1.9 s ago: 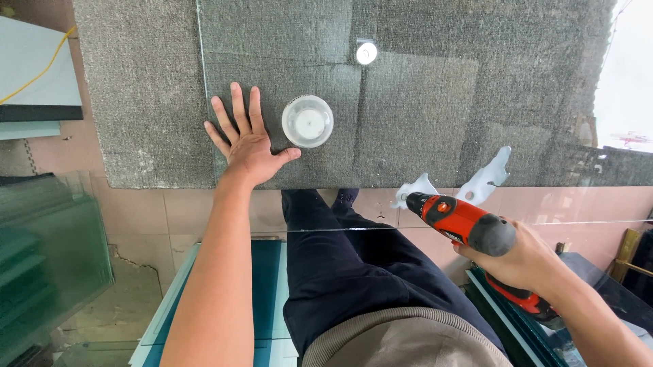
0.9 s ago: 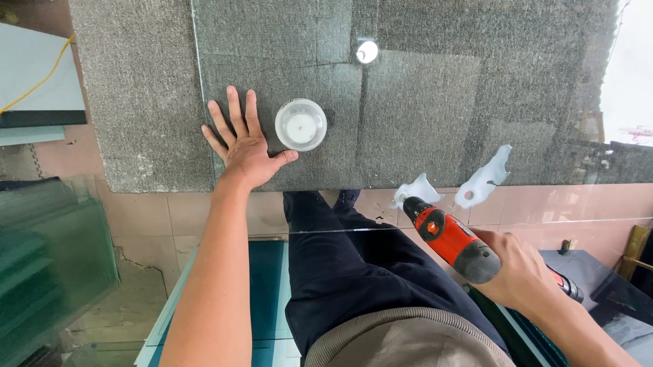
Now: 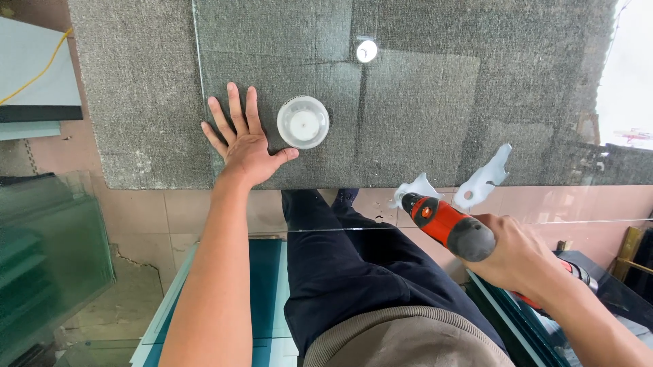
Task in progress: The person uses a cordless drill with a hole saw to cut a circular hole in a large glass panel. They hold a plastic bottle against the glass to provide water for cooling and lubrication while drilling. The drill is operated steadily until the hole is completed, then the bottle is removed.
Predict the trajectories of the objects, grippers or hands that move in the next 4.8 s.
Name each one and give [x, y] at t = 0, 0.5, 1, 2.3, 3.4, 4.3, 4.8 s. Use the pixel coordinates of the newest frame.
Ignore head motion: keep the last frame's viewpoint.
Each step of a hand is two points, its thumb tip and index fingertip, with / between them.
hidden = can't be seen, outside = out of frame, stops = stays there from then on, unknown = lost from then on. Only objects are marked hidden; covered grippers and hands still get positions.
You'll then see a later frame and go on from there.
red and black cordless drill: [452, 227] [457, 240] [471, 228] [457, 241] [449, 238] [459, 227] [445, 233]
right hand: [472, 254]/[477, 255] [472, 263]/[479, 265] [469, 253]/[489, 251] [474, 262]/[479, 263] [467, 257]/[473, 265] [455, 253]/[475, 249] [463, 255]/[470, 261]

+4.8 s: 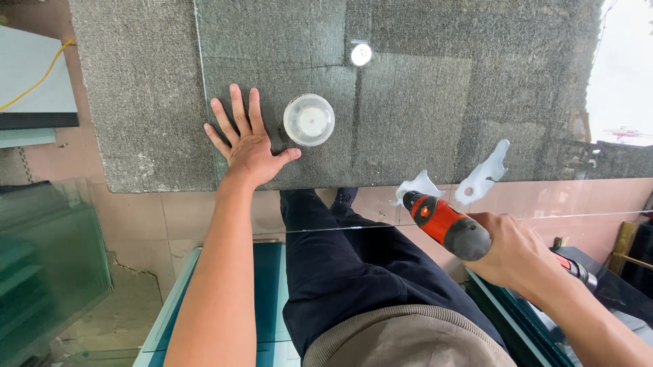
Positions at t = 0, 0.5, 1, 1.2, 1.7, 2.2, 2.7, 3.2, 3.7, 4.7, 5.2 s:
red and black cordless drill: [450, 226] [459, 238] [475, 225] [471, 220] [463, 216] [452, 229] [464, 234] [457, 226] [459, 237] [453, 231] [454, 242]
right hand: [469, 247]/[475, 253] [475, 259]/[480, 260] [465, 249]/[486, 248] [461, 245]/[488, 246] [461, 242]/[474, 234] [471, 250]/[478, 259] [474, 258]/[482, 258] [461, 252]/[475, 247] [474, 258]/[484, 259] [470, 255]/[475, 258] [468, 264]/[473, 266]

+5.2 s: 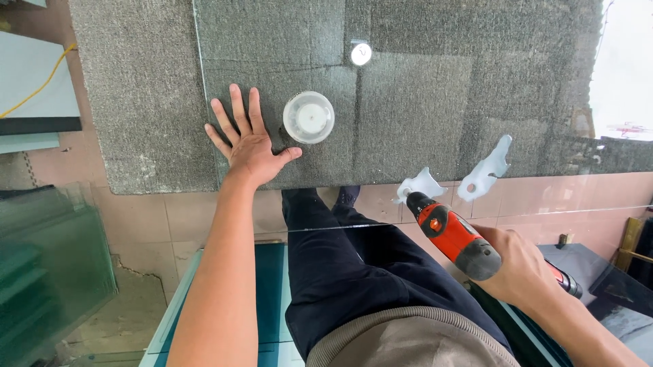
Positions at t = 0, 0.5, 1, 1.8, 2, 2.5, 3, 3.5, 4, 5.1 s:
red and black cordless drill: [457, 239] [475, 236] [474, 221] [453, 236] [456, 239] [474, 225] [467, 213] [456, 214] [451, 230] [455, 225]
right hand: [472, 260]/[477, 263] [479, 258]/[489, 255] [463, 244]/[487, 243] [468, 262]/[472, 263] [464, 266]/[475, 262] [470, 249]/[493, 246] [465, 239]/[481, 233] [467, 237]/[475, 236] [471, 246]/[471, 257] [473, 242]/[478, 249]

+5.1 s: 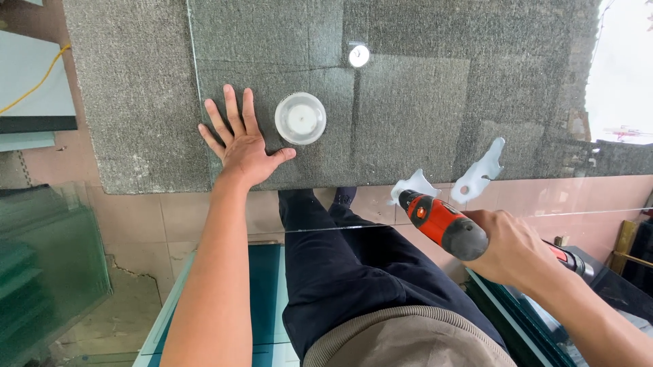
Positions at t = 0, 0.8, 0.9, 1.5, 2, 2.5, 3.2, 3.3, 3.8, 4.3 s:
red and black cordless drill: [447, 226] [459, 223] [457, 220] [449, 236] [462, 227] [461, 225] [502, 320] [464, 313] [456, 306] [472, 316]
left hand: [296, 151]/[245, 90] [296, 151]/[246, 90] [297, 152]/[247, 90] [298, 152]/[246, 90] [298, 152]/[248, 90] [298, 153]/[249, 90] [319, 208]/[291, 166] [321, 228]/[302, 184] [420, 249]/[436, 219] [424, 239]/[430, 217]
right hand: [465, 244]/[470, 251] [470, 250]/[477, 247] [463, 245]/[477, 245] [457, 258]/[468, 257] [478, 249]/[484, 248] [468, 255]/[477, 253] [484, 329]/[487, 341] [449, 323]/[450, 322] [446, 321]/[443, 331] [460, 325]/[455, 330]

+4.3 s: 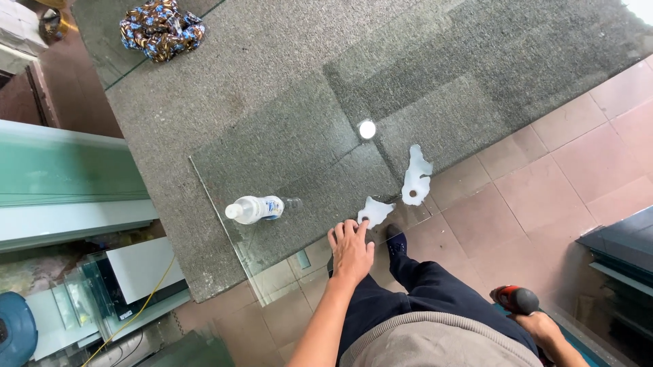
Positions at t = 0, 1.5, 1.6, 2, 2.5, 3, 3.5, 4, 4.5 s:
red and black cordless drill: [519, 302] hidden [461, 269] [418, 248] [397, 235] [391, 231] [393, 232] [395, 232] [434, 244]
left hand: [369, 243]/[367, 226] [204, 234]/[186, 236] stops

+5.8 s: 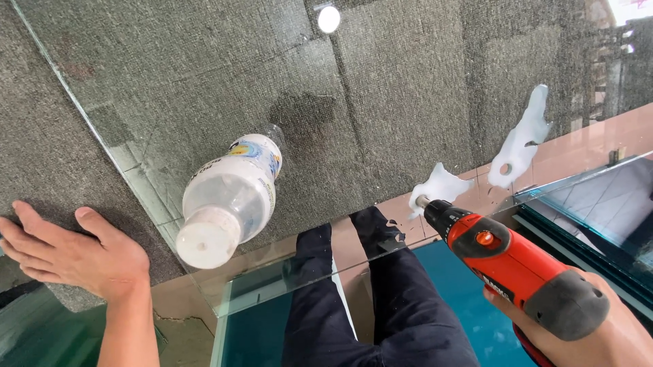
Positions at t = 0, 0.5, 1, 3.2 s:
red and black cordless drill: [518, 268] [509, 267] [507, 263] outside
left hand: [76, 208]/[20, 204] [71, 209]/[15, 204] [73, 209]/[13, 204] outside
right hand: [489, 298]/[527, 309] [480, 291]/[522, 302] [481, 288]/[518, 298] outside

